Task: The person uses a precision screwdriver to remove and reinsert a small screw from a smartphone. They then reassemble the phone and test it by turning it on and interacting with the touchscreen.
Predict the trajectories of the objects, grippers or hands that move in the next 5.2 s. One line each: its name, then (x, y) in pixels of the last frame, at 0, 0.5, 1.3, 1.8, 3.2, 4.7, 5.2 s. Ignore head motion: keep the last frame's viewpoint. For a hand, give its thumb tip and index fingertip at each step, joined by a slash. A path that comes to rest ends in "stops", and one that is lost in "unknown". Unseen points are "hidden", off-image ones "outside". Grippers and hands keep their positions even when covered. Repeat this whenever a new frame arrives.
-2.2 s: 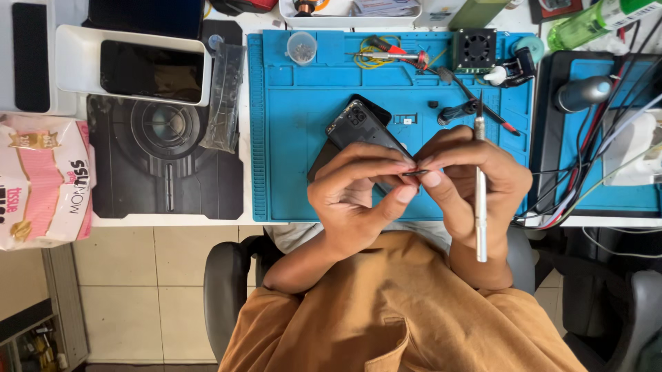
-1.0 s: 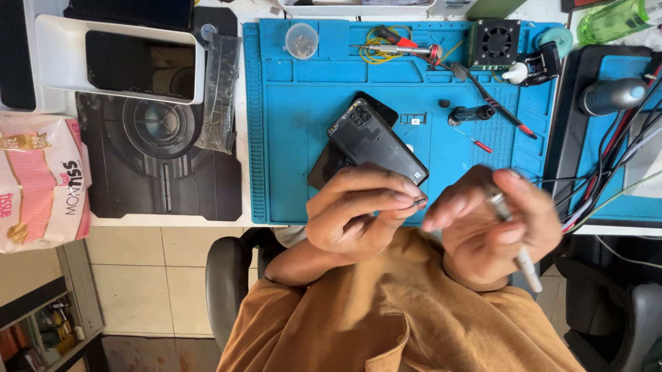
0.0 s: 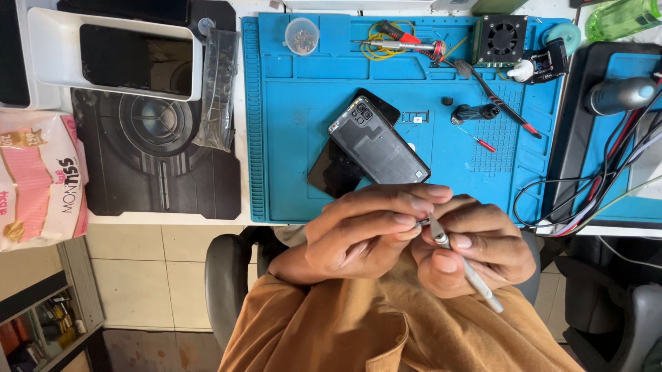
silver craft knife: (464, 265) (488, 251) (476, 231) (467, 224) (486, 235) (474, 236) (477, 235)
tiny thin black phone part: (423, 222) (415, 220) (415, 212) (411, 206) (422, 191) (423, 198) (426, 201)
left hand: (416, 226)/(412, 212) (413, 224)/(409, 207) (417, 224)/(411, 199) (413, 212)/(409, 194) (412, 191)/(412, 181) (420, 190)/(419, 188) (420, 200)/(421, 193)
right hand: (440, 259)/(464, 239) (490, 263)/(499, 229) (423, 208)/(443, 200) (427, 199)/(440, 190) (441, 217)/(461, 198) (437, 220)/(453, 210) (435, 224)/(450, 211)

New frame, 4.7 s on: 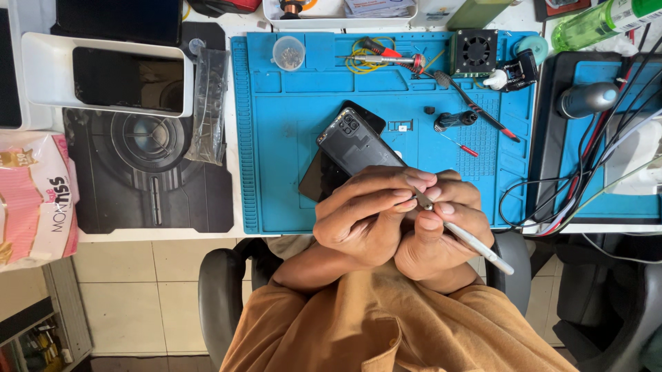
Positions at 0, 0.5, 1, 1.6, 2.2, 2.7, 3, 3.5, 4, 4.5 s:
silver craft knife: (461, 232) (465, 232) (466, 233) (467, 233) (469, 234) (471, 235) (471, 236) (470, 239) (466, 239) (469, 244)
tiny thin black phone part: (412, 198) (415, 200) (419, 201) (420, 201) (422, 202) (422, 203) (422, 204) (422, 205) (420, 204) (423, 211)
left hand: (408, 191)/(408, 189) (409, 199)/(410, 193) (412, 199)/(412, 193) (412, 193)/(412, 193) (412, 193)/(414, 194) (414, 199)/(415, 196) (416, 197)/(414, 197) (416, 203)/(414, 199) (415, 203)/(413, 197) (420, 209)/(417, 204)
right hand: (426, 220)/(441, 209) (425, 224)/(438, 210) (433, 223)/(447, 212) (434, 222)/(448, 212) (436, 222)/(451, 213) (439, 225)/(453, 214) (439, 227)/(453, 214) (437, 228)/(449, 217) (433, 227)/(447, 214) (436, 237)/(453, 223)

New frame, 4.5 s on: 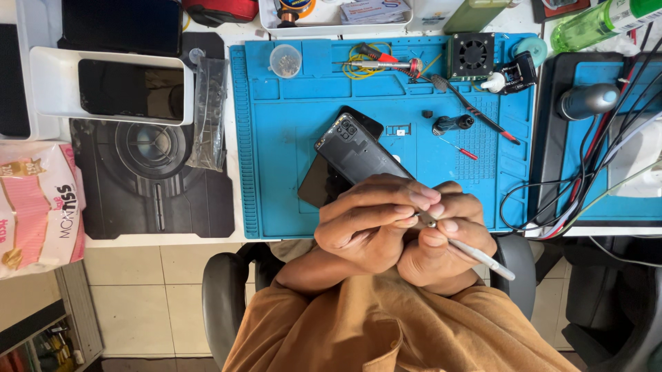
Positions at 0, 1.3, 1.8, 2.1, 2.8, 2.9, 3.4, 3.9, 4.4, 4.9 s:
silver craft knife: (464, 246) (463, 239) (463, 241) (462, 241) (464, 241) (463, 239) (464, 238) (471, 242) (539, 310) outside
tiny thin black phone part: (416, 214) (416, 207) (416, 208) (415, 208) (418, 208) (416, 207) (418, 207) (428, 209) (517, 267) outside
left hand: (412, 212)/(410, 207) (411, 207)/(408, 202) (410, 210)/(406, 202) (411, 209)/(409, 201) (413, 209)/(411, 201) (412, 208)/(410, 200) (414, 206)/(412, 198) (424, 208)/(420, 201) (513, 261)/(517, 261) outside
right hand: (432, 239)/(448, 225) (430, 230)/(442, 215) (431, 234)/(445, 219) (430, 232)/(442, 217) (432, 231)/(447, 219) (430, 230)/(445, 216) (435, 230)/(444, 216) (439, 233)/(452, 220) (502, 287)/(522, 274) outside

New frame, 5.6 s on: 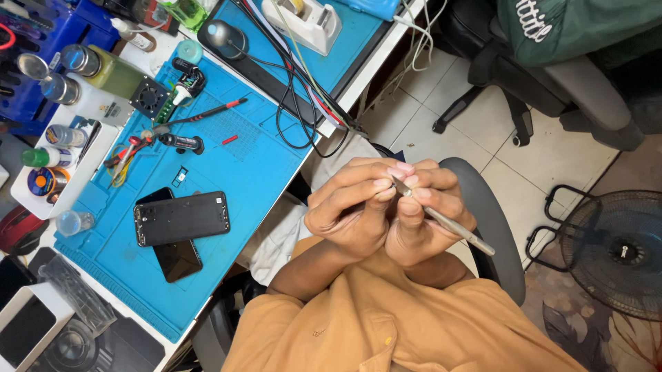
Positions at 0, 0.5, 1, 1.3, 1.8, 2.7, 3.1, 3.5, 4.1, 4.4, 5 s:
silver craft knife: (443, 218) (403, 187) (335, 173) (278, 170) (249, 172) (275, 194) (274, 205) (268, 206) (266, 198) (258, 202) (254, 201)
tiny thin black phone part: (392, 185) (349, 168) (279, 169) (220, 172) (196, 180) hidden hidden hidden (198, 221) (193, 225) (192, 224)
left hand: (392, 185)/(383, 181) (348, 167)/(342, 165) (276, 169)/(273, 168) (217, 172)/(215, 170) (193, 182)/(191, 178) (223, 203)/(221, 201) (223, 217)/(219, 214) (218, 221)/(214, 219) (195, 225)/(192, 221) (194, 231)/(189, 226) (193, 230)/(188, 226)
right hand: (405, 205)/(415, 193) (368, 182)/(374, 171) (302, 177)/(304, 164) (247, 176)/(249, 164) (222, 185)/(222, 172) (238, 205)/(237, 194) (237, 219)/(235, 208) (236, 221)/(234, 208) (245, 210)/(240, 192) (240, 216)/(235, 198) (238, 216)/(232, 198)

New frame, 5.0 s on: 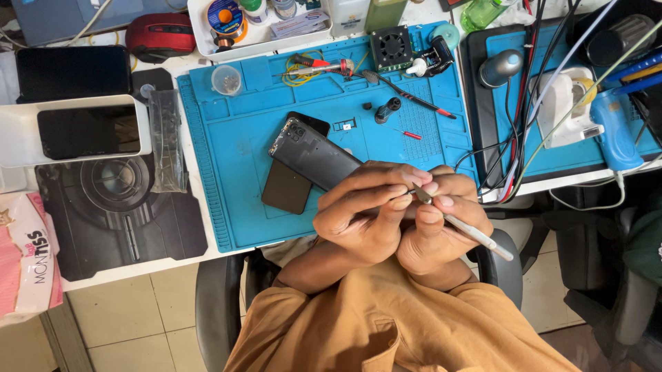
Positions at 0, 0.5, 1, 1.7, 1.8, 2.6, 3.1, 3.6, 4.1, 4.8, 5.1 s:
silver craft knife: (462, 225) (461, 224) (461, 226) (461, 222) (461, 222) (483, 221) (484, 230) (478, 232) (500, 260) (492, 244) (494, 243)
tiny thin black phone part: (410, 191) (410, 190) (414, 192) (414, 188) (414, 188) (424, 215) (420, 227) (416, 229) (426, 252) (425, 246) (431, 245)
left hand: (406, 197)/(402, 187) (407, 194)/(404, 187) (417, 200)/(410, 190) (412, 194)/(409, 187) (411, 194)/(409, 187) (418, 219)/(408, 208) (420, 230)/(412, 218) (416, 226)/(411, 215) (428, 257)/(417, 239) (410, 244)/(413, 229) (412, 239)/(405, 222)
right hand: (425, 216)/(438, 198) (424, 213)/(434, 197) (425, 212)/(436, 195) (426, 208)/(436, 193) (426, 209)/(436, 194) (439, 219)/(479, 201) (434, 225)/(474, 210) (429, 237)/(463, 212) (446, 268)/(491, 267) (439, 245)/(487, 239) (441, 238)/(489, 235)

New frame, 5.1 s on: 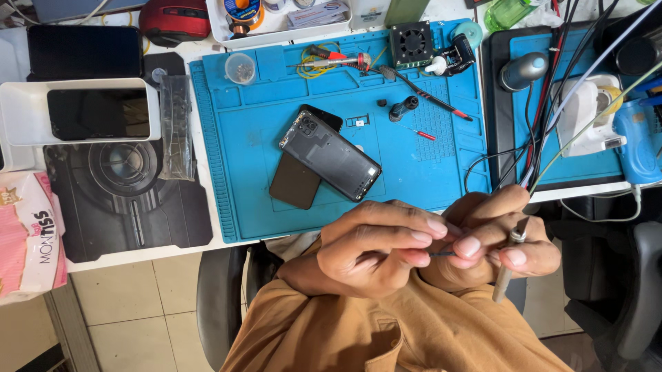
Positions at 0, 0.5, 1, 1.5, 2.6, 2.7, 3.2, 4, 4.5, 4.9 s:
silver craft knife: (510, 257) (508, 255) (508, 247) (506, 244) (414, 163) (413, 159) (420, 153) stops
tiny thin black phone part: (442, 253) (441, 247) (447, 240) (446, 239) (307, 140) (308, 141) (323, 154) hidden hidden hidden
smartphone with exposed grey back: (330, 155) (330, 155) (330, 155) (330, 155) (330, 155) (330, 155) (330, 155) (332, 157) (335, 165) (337, 169)
left hand: (428, 249)/(421, 231) (435, 237)/(426, 232) (427, 233)/(425, 227) (429, 232)/(425, 225) (299, 141)/(300, 134) (301, 142)/(301, 136) (314, 156)/(313, 147) (314, 178)/(297, 96) (308, 190)/(304, 123) (319, 192)/(287, 109)
right hand: (453, 247)/(504, 248) (452, 243)/(502, 236) (456, 241)/(507, 230) (456, 237)/(503, 223) (419, 159)/(391, 141) (412, 155)/(391, 142) (332, 161)/(331, 146) (337, 131)/(336, 128) (339, 136)/(340, 131) (332, 148)/(331, 142)

